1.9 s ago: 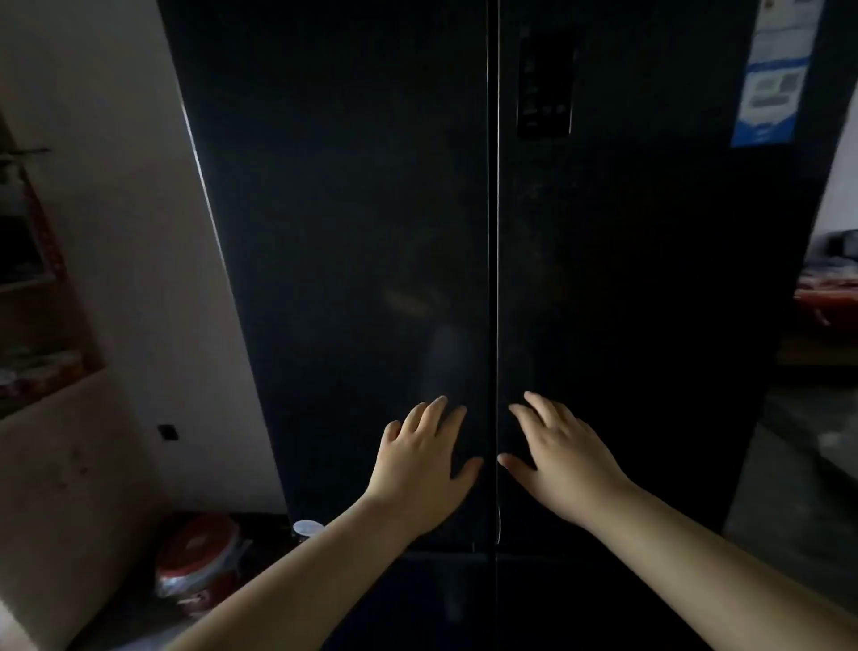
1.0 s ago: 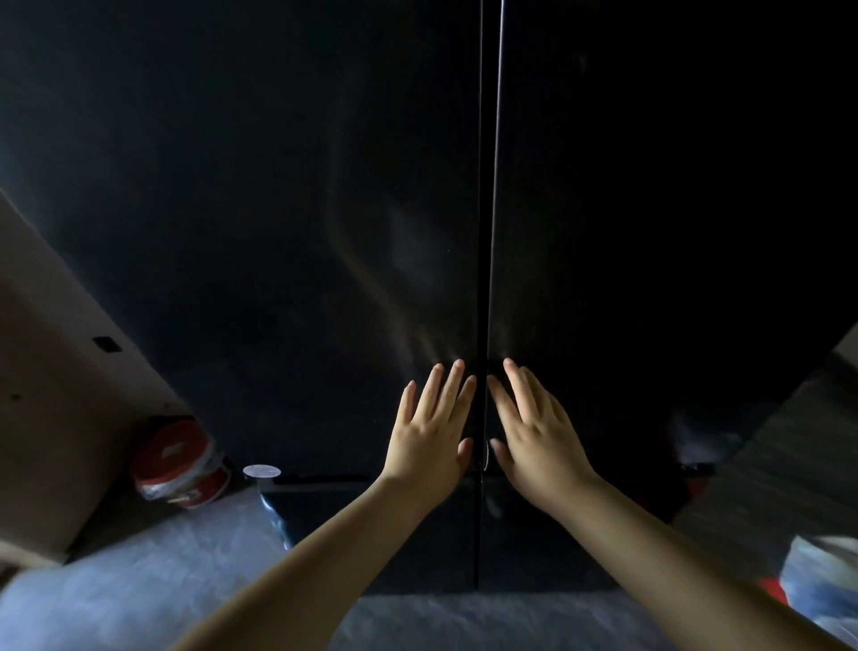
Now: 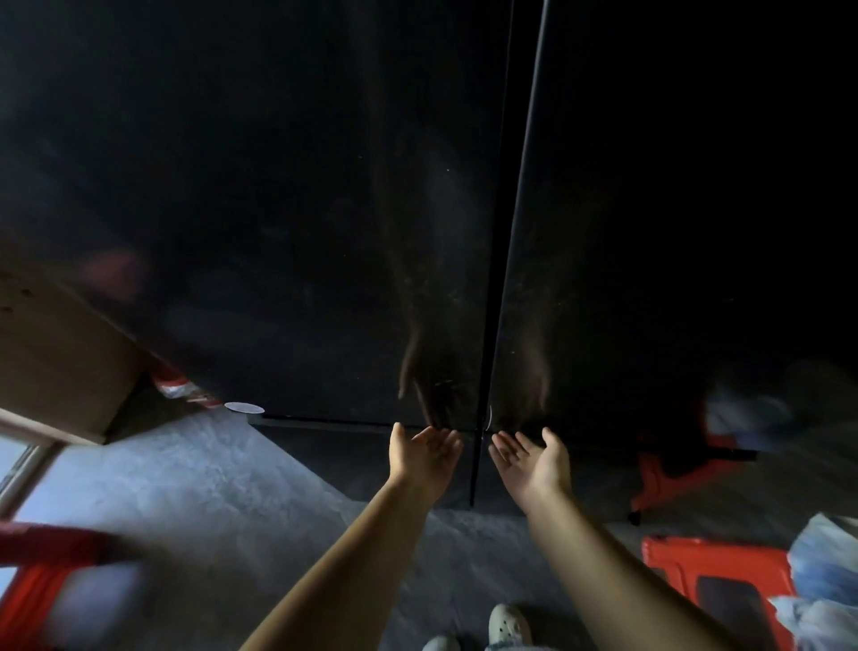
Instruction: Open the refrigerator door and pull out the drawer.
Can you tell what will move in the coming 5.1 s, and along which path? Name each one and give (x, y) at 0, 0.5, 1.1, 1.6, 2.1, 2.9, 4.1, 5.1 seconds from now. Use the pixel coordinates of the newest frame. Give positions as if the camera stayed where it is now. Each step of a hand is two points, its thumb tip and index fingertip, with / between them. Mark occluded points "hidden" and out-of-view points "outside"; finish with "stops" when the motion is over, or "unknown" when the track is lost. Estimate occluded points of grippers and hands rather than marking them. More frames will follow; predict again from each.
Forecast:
black refrigerator door: (282, 201) (310, 213) (317, 240) (316, 237) (314, 241) (287, 287) (238, 437) outside
black refrigerator door with display panel: (684, 215) (666, 231) (672, 266) (680, 273) (682, 275) (701, 307) (730, 385) (730, 385)
left hand: (402, 422)/(440, 432) (412, 430)/(446, 427) (406, 427)/(440, 433) (409, 428)/(445, 431) (407, 434)/(440, 440) (394, 473)/(432, 475) (313, 614)/(366, 593) outside
right hand: (538, 427)/(511, 433) (546, 438)/(528, 434) (550, 439)/(530, 434) (549, 440)/(529, 434) (550, 448)/(530, 441) (565, 489)/(537, 470) outside/(504, 638) outside

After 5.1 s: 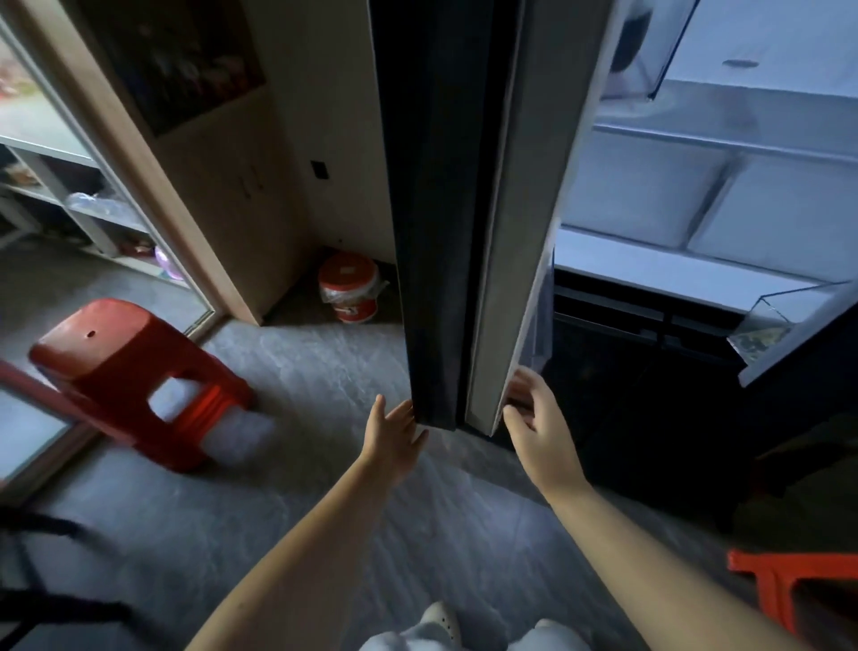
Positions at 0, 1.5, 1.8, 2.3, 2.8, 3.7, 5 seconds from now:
black refrigerator door: (463, 174) (373, 75) (373, 80) (433, 231) stops
black refrigerator door with display panel: (811, 376) (811, 376) (811, 376) (811, 376) (811, 376) outside outside
left hand: (387, 396)/(425, 400) (386, 343)/(361, 283) (386, 343)/(360, 284) (410, 333)/(397, 276) (587, 332)/(594, 276) (722, 334)/(767, 294) outside
right hand: (504, 407)/(505, 369) (413, 310)/(389, 268) (413, 318)/(390, 269) (463, 315)/(458, 263) (662, 306)/(677, 256) (783, 382)/(780, 342) outside

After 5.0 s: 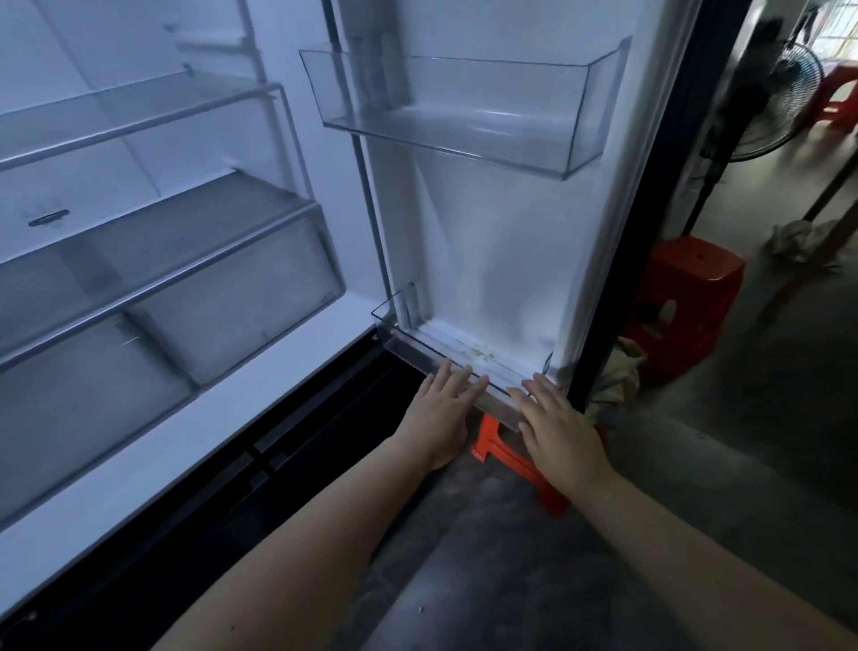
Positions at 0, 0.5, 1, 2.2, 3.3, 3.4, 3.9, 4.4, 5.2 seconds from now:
black refrigerator door with display panel: (503, 154) (504, 145) (505, 122) (417, 301) stops
clear-fronted refrigerator drawer: (80, 403) (80, 403) (80, 403) (80, 403) (80, 403) (80, 403) (51, 448) (45, 456) (49, 487)
clear-fronted refrigerator drawer: (235, 295) (235, 295) (235, 295) (235, 295) (235, 295) (235, 295) (267, 284) (271, 292) (287, 307)
left hand: (460, 414)/(484, 367) (522, 385)/(536, 336) (543, 364)/(560, 311) (525, 363)/(517, 310) (104, 352)/(123, 354) (95, 351)/(126, 347) (90, 365)/(122, 350) (94, 373)/(123, 352) (111, 411)/(141, 387)
right hand: (524, 427)/(513, 392) (579, 374)/(558, 352) (594, 352)/(575, 330) (559, 330)/(554, 293) (176, 335)/(182, 324) (184, 323)/(188, 321) (190, 308)/(180, 307) (196, 316)/(187, 315) (215, 341)/(205, 338)

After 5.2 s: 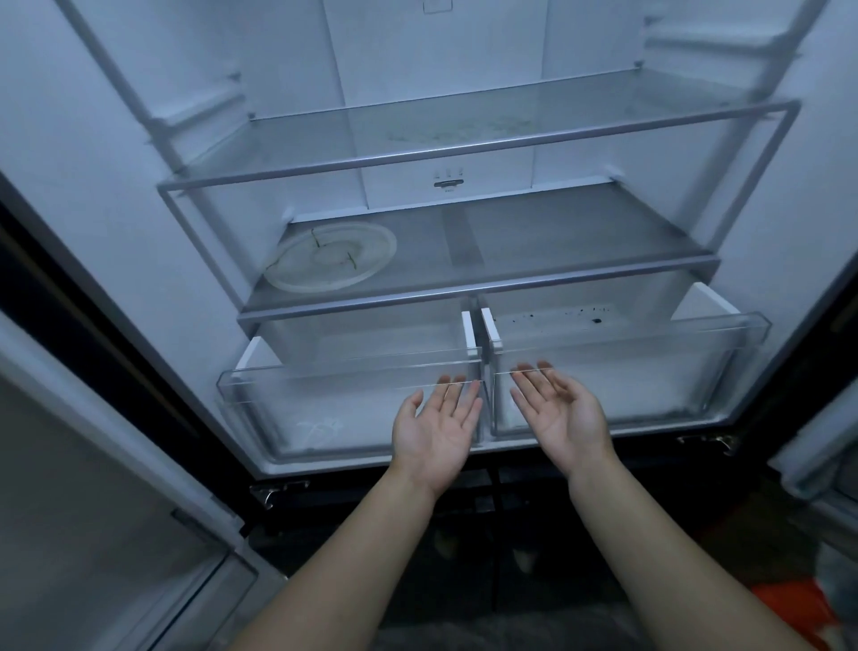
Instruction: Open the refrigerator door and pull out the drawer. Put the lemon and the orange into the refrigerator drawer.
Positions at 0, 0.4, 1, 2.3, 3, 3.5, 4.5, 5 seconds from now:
clear-fronted refrigerator drawer: (355, 400) (356, 421) (352, 413) (350, 424) (350, 432) (348, 434) (385, 425) (385, 425)
clear-fronted refrigerator drawer: (619, 365) (625, 375) (622, 372) (633, 391) (647, 391) (643, 388) (648, 393) (648, 393)
left hand: (432, 389)/(459, 377) (443, 408)/(473, 400) (470, 398)/(465, 368) (472, 403)/(463, 379) (477, 416)/(467, 390) (476, 415)/(466, 390) (482, 427)/(461, 378) (487, 441)/(455, 389)
right hand: (540, 371)/(532, 363) (545, 387)/(534, 377) (502, 379)/(506, 349) (503, 400)/(503, 372) (509, 409)/(510, 382) (504, 408)/(524, 382) (516, 406)/(524, 371) (541, 431)/(532, 382)

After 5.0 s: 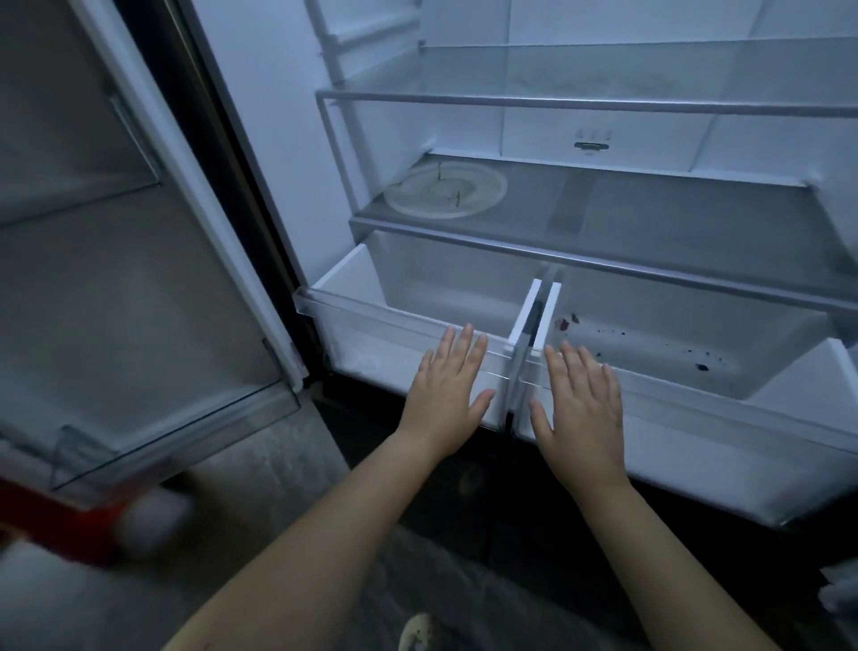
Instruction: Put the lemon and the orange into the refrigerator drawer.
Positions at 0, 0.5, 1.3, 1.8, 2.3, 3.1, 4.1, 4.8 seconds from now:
left hand: (488, 385)/(479, 332) (328, 452)/(306, 412) outside unknown
right hand: (538, 397)/(555, 355) (395, 437)/(404, 391) outside outside outside unknown

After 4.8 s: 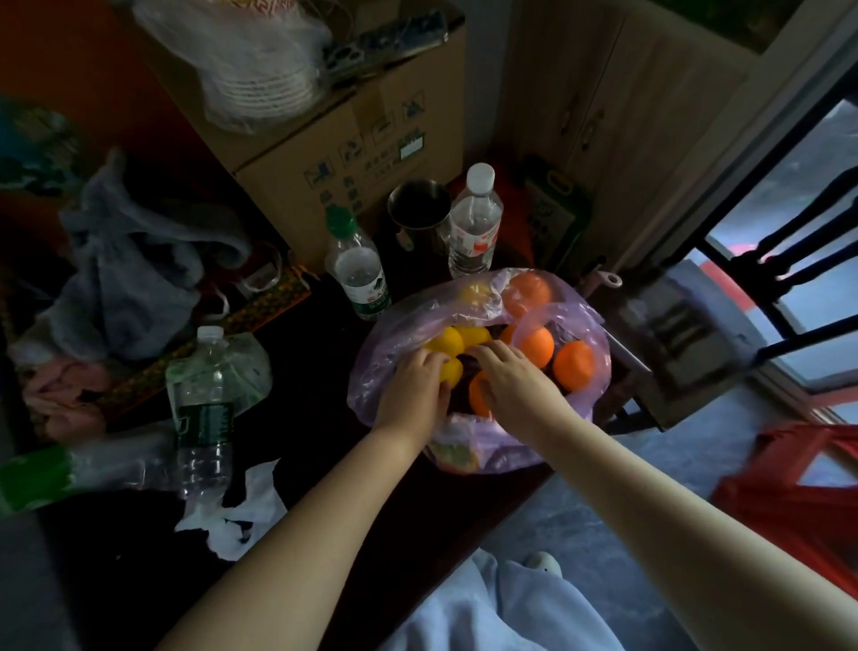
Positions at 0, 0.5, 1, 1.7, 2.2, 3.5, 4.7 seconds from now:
yellow lemon: (446, 370) (449, 371) (456, 373) (737, 511) hidden hidden hidden
orange: (488, 393) (493, 393) (498, 379) (831, 507) outside hidden hidden
left hand: (445, 382)/(446, 359) (456, 391)/(453, 364) (452, 393)/(461, 356) (742, 526)/(767, 437) unknown
right hand: (484, 381)/(467, 347) (488, 417)/(495, 357) (490, 407)/(505, 344) (787, 579)/outside unknown

